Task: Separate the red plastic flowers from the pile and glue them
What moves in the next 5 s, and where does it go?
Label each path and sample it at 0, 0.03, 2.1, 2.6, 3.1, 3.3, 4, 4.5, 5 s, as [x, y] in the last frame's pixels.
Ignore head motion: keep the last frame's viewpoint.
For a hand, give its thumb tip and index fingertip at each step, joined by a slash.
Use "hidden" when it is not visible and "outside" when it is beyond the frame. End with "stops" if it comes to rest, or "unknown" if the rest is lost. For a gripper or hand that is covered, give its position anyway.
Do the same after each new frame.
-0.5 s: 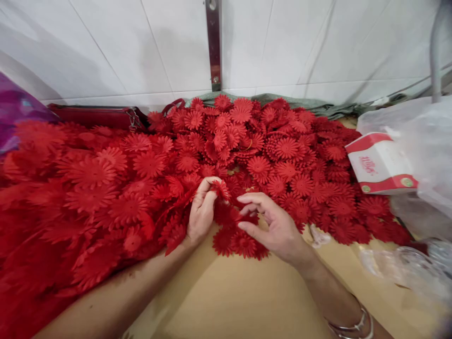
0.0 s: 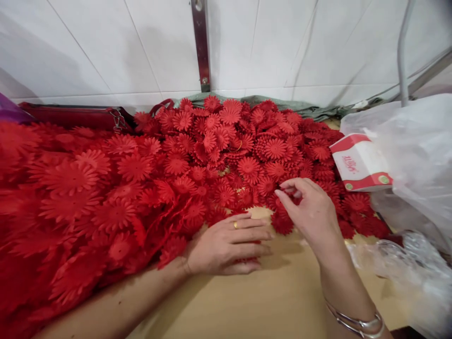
white tissue wad: [305, 237] [305, 237] hidden hidden [288, 256] [286, 261] [262, 228] [244, 204] [241, 209]
left hand: [261, 268]/[270, 255] [262, 269]/[269, 256] [253, 154]/[254, 158] [265, 215]/[253, 207] [265, 213]/[257, 200] [264, 212]/[263, 197] [244, 179]/[263, 196] [241, 179]/[266, 194] [239, 176]/[263, 191]

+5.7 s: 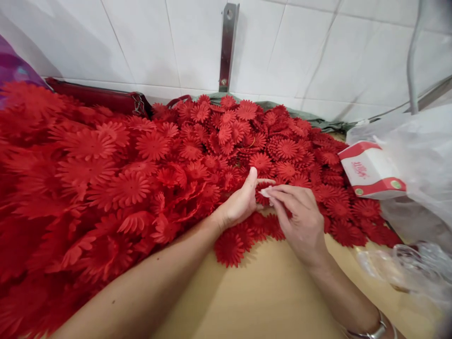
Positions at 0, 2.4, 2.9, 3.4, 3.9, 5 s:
white tissue wad: [267, 193] [349, 205] [268, 195] [276, 193] [286, 185] [267, 197]
red plastic flower: [263, 195] [268, 196] [264, 198] [266, 192] [276, 192] [270, 185]
left hand: [252, 166]/[278, 184] [257, 170]/[281, 186] [268, 175]/[283, 189] [278, 195]/[276, 184] [274, 186]/[281, 183] [266, 192]/[272, 179]
right hand: [275, 199]/[265, 192] [355, 206]/[362, 199] [274, 196]/[272, 197] [280, 189]/[284, 189] [295, 185]/[299, 183] [274, 197]/[265, 191]

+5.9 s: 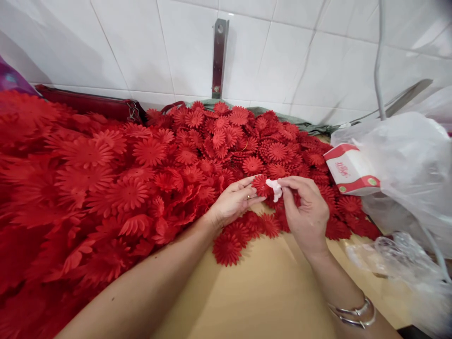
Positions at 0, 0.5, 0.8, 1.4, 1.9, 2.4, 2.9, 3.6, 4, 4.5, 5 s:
white tissue wad: [275, 188] [270, 189] [267, 187] [275, 186] [263, 192] [276, 181] [289, 179] [315, 229] [318, 236] stops
red plastic flower: [262, 186] [265, 194] [264, 191] [266, 192] [261, 184] [274, 187] [261, 168] hidden hidden hidden hidden
red plastic flower: hidden hidden hidden hidden hidden hidden hidden [249, 223] [254, 251] [255, 242] [243, 245]
left hand: [262, 190]/[265, 179] [273, 200]/[278, 190] [268, 196]/[269, 184] [267, 198]/[271, 189] [263, 191]/[265, 182] [281, 192]/[284, 179] [254, 173]/[257, 164] [258, 241]/[258, 211] [258, 258]/[242, 225] [248, 260]/[250, 230] [245, 255]/[247, 238]
right hand: [285, 188]/[277, 183] [273, 193]/[269, 187] [272, 193]/[266, 185] [275, 196]/[273, 184] [265, 200]/[259, 192] [291, 188]/[281, 180] [304, 186]/[296, 178] [317, 230]/[312, 228] [243, 302]/[238, 224] [250, 243]/[242, 236] [234, 278]/[240, 230]

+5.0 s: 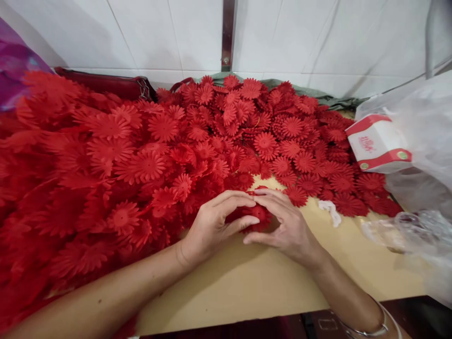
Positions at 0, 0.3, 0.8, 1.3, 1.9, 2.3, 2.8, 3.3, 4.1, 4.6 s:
red plastic flower: [254, 213] [251, 212] [255, 211] [251, 208] [256, 210] [260, 211] [259, 205] [261, 214] [277, 269] [268, 250]
left hand: [255, 221]/[257, 206] [251, 220]/[251, 205] [252, 217]/[262, 204] [249, 213]/[251, 207] [248, 211]/[254, 203] [253, 210]/[250, 203] [251, 210]/[248, 195] [254, 220]/[259, 209] [267, 262]/[275, 265] [259, 245]/[269, 239]
right hand: [245, 241]/[250, 201] [253, 224]/[248, 199] [257, 219]/[256, 220] [255, 225]/[253, 198] [257, 220]/[257, 214] [254, 227]/[252, 194] [255, 218]/[255, 210] [258, 219]/[258, 216] [362, 261]/[399, 261] [361, 221]/[424, 219]

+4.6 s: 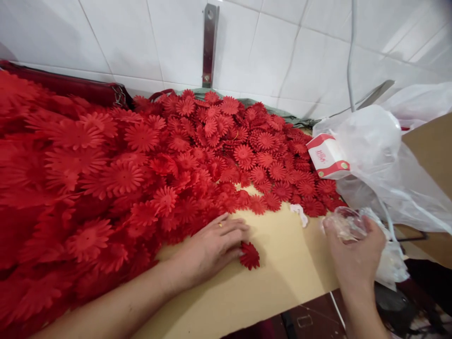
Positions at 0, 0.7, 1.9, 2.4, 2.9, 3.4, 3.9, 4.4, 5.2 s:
white tissue wad: [299, 214] hidden hidden [276, 161] [248, 180] [234, 201] [241, 195] [261, 197] [218, 226]
small clear plastic cup: [346, 227] [244, 179] [251, 183] stops
red plastic flower: [249, 255] [247, 244] [244, 234] [241, 224] [236, 213] [234, 210] [228, 204] [216, 240] [216, 240]
left hand: [241, 252]/[250, 245] [239, 243]/[243, 240] [238, 237]/[242, 227] [234, 226]/[235, 220] [228, 218]/[229, 211] [224, 212]/[226, 206] [221, 206]/[220, 206] [230, 216]/[230, 221] [212, 198]/[220, 206]
right hand: [322, 220]/[362, 215] [234, 188]/[249, 162] [254, 177]/[253, 177] [284, 160]/[285, 155] [257, 175]/[253, 177] [246, 195]/[239, 194] [250, 196]/[245, 193] [273, 197]/[272, 190] [230, 227]/[221, 231]

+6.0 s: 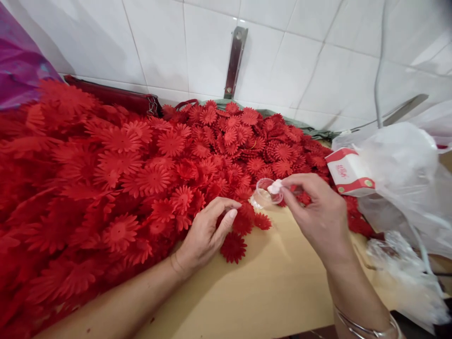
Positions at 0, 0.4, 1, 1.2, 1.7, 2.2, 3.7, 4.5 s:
white tissue wad: [275, 187] [285, 190] [273, 187] [270, 189] [265, 196] stops
left hand: [235, 213]/[243, 209] [236, 213]/[244, 211] [235, 212]/[244, 212] [235, 211]/[244, 211] [237, 219]/[247, 217] [239, 231]/[254, 221] [219, 199]/[225, 193] [223, 211]/[236, 199]
right hand: [285, 189]/[282, 187] [296, 192]/[294, 190] [286, 185]/[280, 184] [279, 187]/[276, 187] [329, 215]/[328, 219] [238, 272]/[235, 261] [264, 238]/[257, 227] [245, 224]/[239, 202]

